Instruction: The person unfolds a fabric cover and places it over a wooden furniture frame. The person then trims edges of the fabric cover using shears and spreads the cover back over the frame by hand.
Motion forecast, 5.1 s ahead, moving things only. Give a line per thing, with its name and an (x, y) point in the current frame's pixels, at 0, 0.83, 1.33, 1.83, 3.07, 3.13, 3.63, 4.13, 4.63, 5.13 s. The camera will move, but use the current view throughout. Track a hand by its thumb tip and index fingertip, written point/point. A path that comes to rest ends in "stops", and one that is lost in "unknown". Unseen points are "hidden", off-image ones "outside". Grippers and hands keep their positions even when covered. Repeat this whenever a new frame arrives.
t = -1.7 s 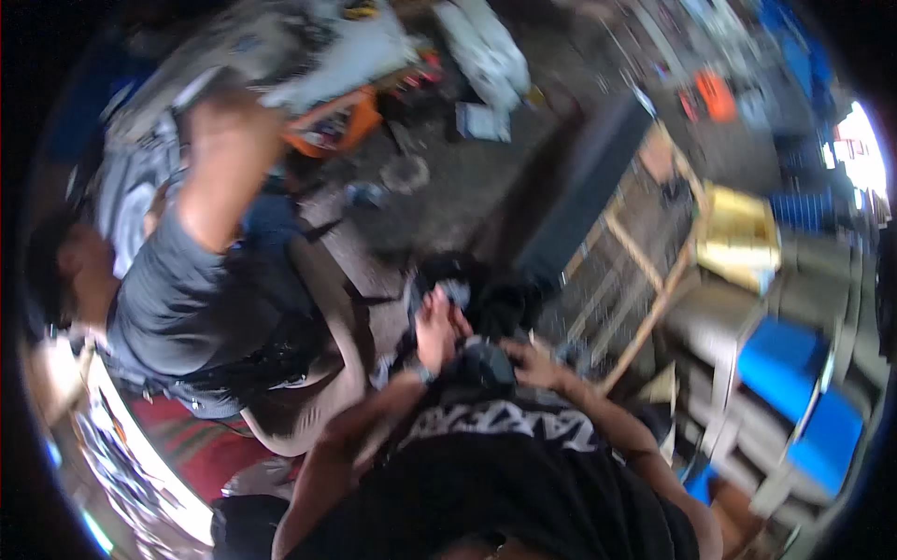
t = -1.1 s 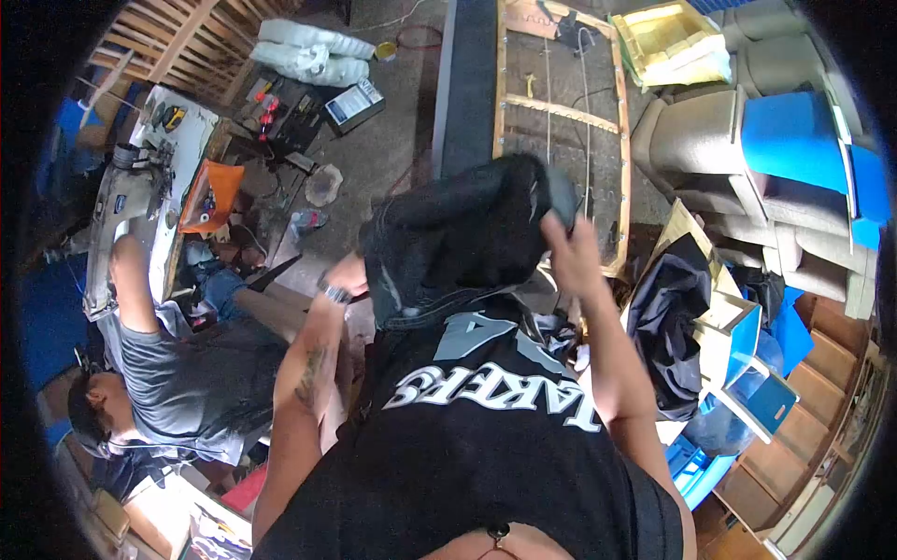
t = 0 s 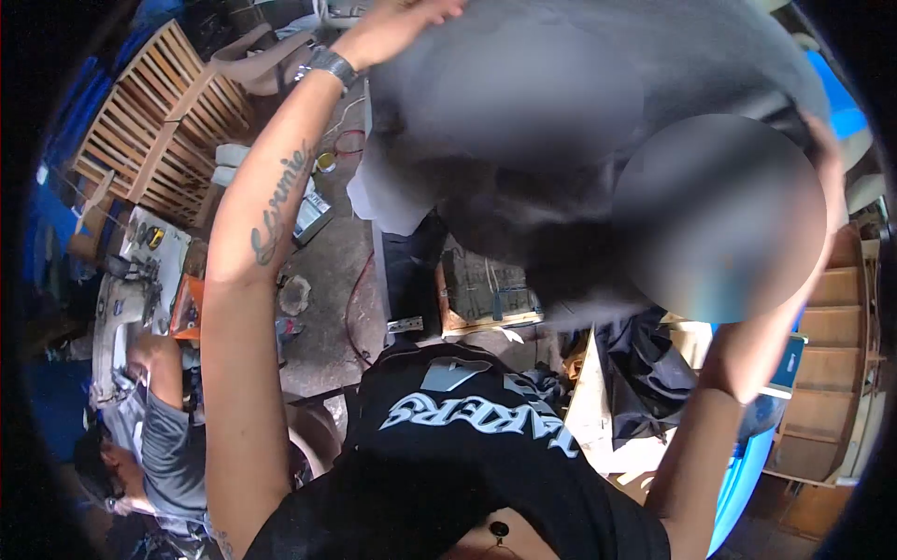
gray and black fabric cover: (575, 147) (629, 176) (609, 141) hidden (523, 192) (520, 190) (518, 209) (518, 224) (534, 220) (473, 145)
left hand: outside (538, 262)/(556, 219) outside unknown

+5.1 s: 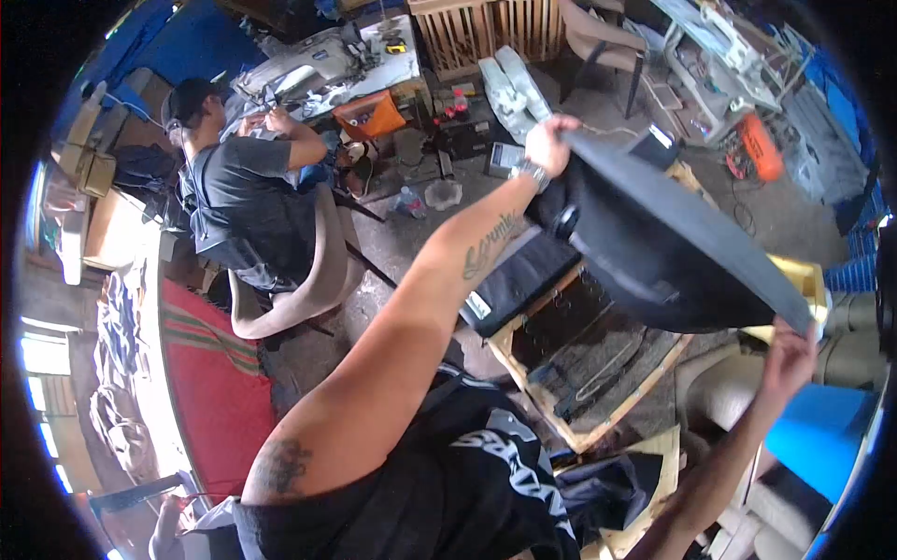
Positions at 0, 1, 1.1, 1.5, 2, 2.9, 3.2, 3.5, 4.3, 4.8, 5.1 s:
gray and black fabric cover: (659, 245) (508, 192) (502, 183) (482, 178) (465, 128) (404, 135) (371, 153) (366, 154) (440, 134) (453, 126) (462, 123)
large metal shears: hidden (311, 108) (311, 108) (311, 108) (311, 108) (311, 108) (304, 108) (310, 106) (433, 150) (427, 171) (430, 164)
left hand: (555, 147)/(567, 137) (414, 242)/(425, 240) (398, 226)/(411, 223) (353, 221)/(368, 212) (470, 154)/(468, 137) (446, 132)/(451, 133) (411, 140)/(419, 144) (402, 147)/(409, 150) (414, 169)/(422, 164) (423, 149)/(422, 147) (428, 145)/(430, 140)
right hand: (806, 338)/(799, 325) (430, 252)/(420, 259) (480, 263)/(465, 271) (502, 208)/(497, 210) (521, 124)/(509, 118) (367, 80)/(368, 80) (304, 103)/(303, 96) (303, 101)/(306, 93) (424, 138)/(426, 164) (418, 145)/(412, 171) (421, 134)/(414, 156)

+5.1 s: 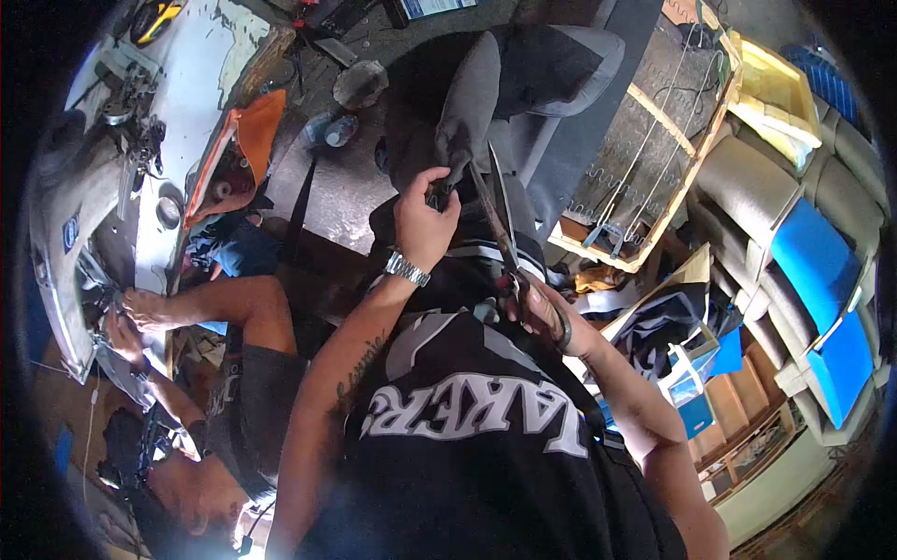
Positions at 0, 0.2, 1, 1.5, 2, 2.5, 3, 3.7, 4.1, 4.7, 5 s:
gray and black fabric cover: (479, 98) (484, 95) (531, 105) (549, 103) (558, 103) (564, 89) (567, 88) (556, 93) (527, 87) (529, 91) (526, 83)
large metal shears: (507, 249) (509, 248) (518, 226) (529, 233) (543, 209) (568, 196) (574, 184) (601, 200) (622, 229) (546, 196) (540, 195)
left hand: (456, 192)/(447, 176) (457, 172)/(451, 158) (512, 193)/(515, 181) (528, 184)/(528, 177) (542, 192)/(543, 183) (554, 167)/(557, 157) (565, 173)/(568, 162) (530, 182)/(535, 168) (519, 183)/(527, 172) (510, 197)/(518, 183) (505, 192)/(507, 178)
right hand: (529, 291)/(501, 286) (522, 289)/(502, 287) (519, 255)/(511, 270) (534, 258)/(519, 272) (556, 230)/(536, 246) (577, 223)/(567, 237) (590, 216)/(573, 226) (629, 217)/(605, 234) (658, 260)/(635, 254) (594, 212)/(574, 223) (583, 221)/(575, 227)

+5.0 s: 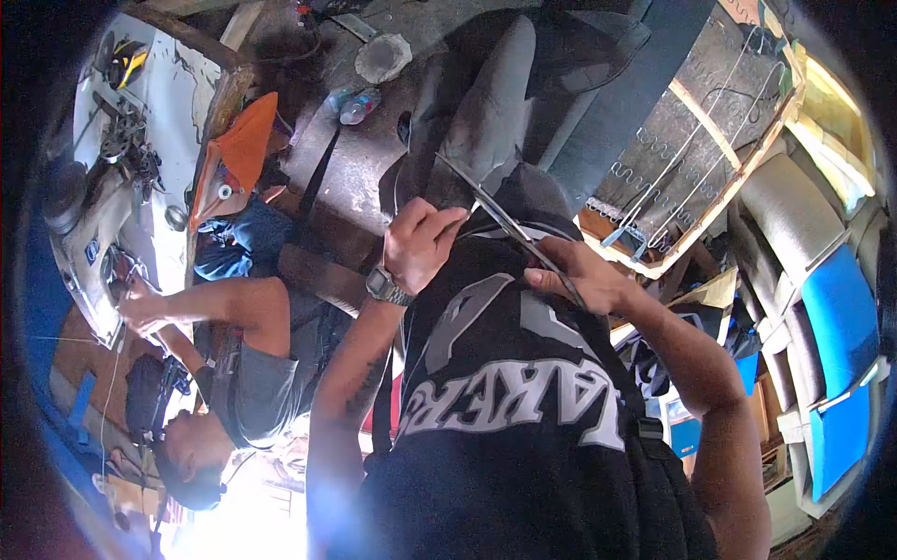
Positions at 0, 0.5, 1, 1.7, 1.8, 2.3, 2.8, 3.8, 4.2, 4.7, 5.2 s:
gray and black fabric cover: (498, 98) (475, 89) (459, 101) (656, 175) (731, 171) (719, 172) (833, 287) (747, 288) (718, 193) (710, 215) (714, 226)
large metal shears: (507, 224) (563, 213) (519, 123) hidden hidden hidden hidden hidden (670, 305) (657, 250) (667, 243)
left hand: (461, 224)/(460, 212) (390, 172)/(389, 170) (403, 261)/(399, 242) (416, 201)/(425, 188) (412, 198)/(424, 180) (823, 431)/(831, 385) (601, 143)/(589, 83) (749, 121)/(769, 105) (670, 182)/(689, 170) (670, 178)/(683, 160) (667, 198)/(685, 188)
right hand: (527, 276)/(536, 267) (575, 272)/(570, 246) (499, 130)/(495, 128) (843, 342)/(859, 337) unknown

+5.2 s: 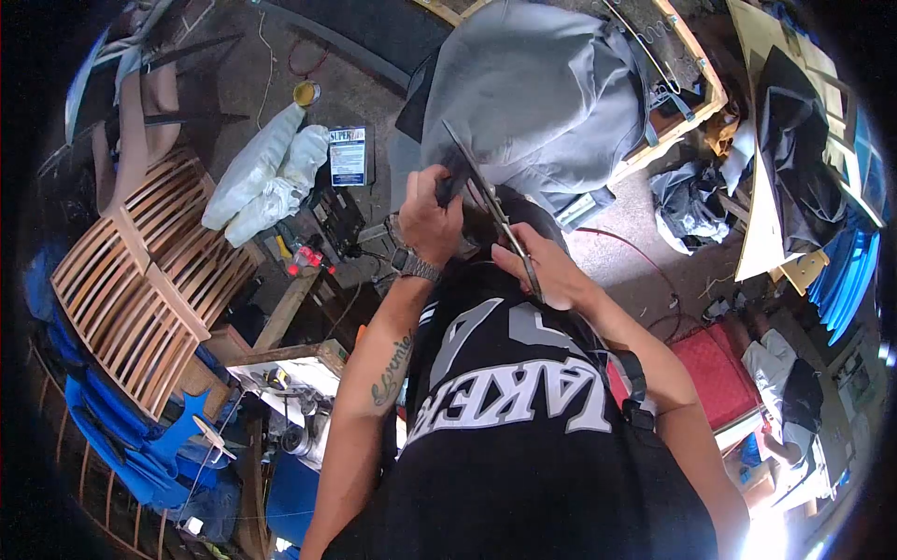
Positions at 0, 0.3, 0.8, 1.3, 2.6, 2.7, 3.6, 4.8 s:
gray and black fabric cover: (530, 101) (528, 94) (543, 87) (593, 98) (622, 103) (624, 99) (597, 98) (630, 141)
large metal shears: (493, 210) (502, 211) (487, 213) (455, 214) (561, 206) (563, 202) (545, 220) (567, 270)
left hand: (454, 190)/(442, 172) (444, 184)/(439, 161) (426, 131)/(427, 103) (476, 89)/(467, 68) (555, 124)/(562, 125) (551, 129)/(561, 131) (514, 177)/(530, 176) (547, 155)/(542, 143)
right hand: (493, 252)/(509, 246) (506, 257)/(519, 251) (505, 249)/(485, 262) (469, 234)/(410, 241) (551, 227)/(527, 241) (555, 221)/(529, 242) (533, 249)/(521, 268) (565, 306)/(534, 308)

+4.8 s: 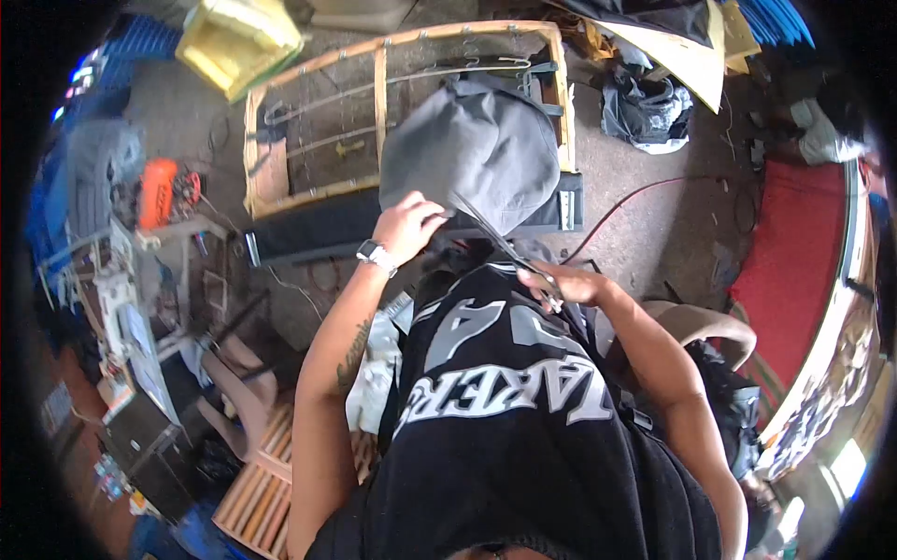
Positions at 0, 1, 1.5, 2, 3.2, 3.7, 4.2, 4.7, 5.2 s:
gray and black fabric cover: (469, 157) (464, 154) (447, 132) (426, 157) (387, 215) (391, 279) (343, 57) (319, 80) (334, 137)
large metal shears: (512, 252) (540, 485) (558, 500) hidden hidden hidden hidden hidden hidden
left hand: (443, 213)/(437, 210) (425, 158)/(403, 160) (394, 126)/(361, 128) (405, 104)/(372, 121) (219, 273)/(211, 261) (185, 291)/(175, 294) (99, 137)/(90, 140) (160, 230)/(157, 222) (323, 282)/(317, 274)
right hand: (521, 271)/(530, 292) (545, 475)/(537, 472) (567, 494)/(571, 491) (622, 454)/(622, 453) (726, 189)/(761, 132) (788, 331)/(840, 326) unknown

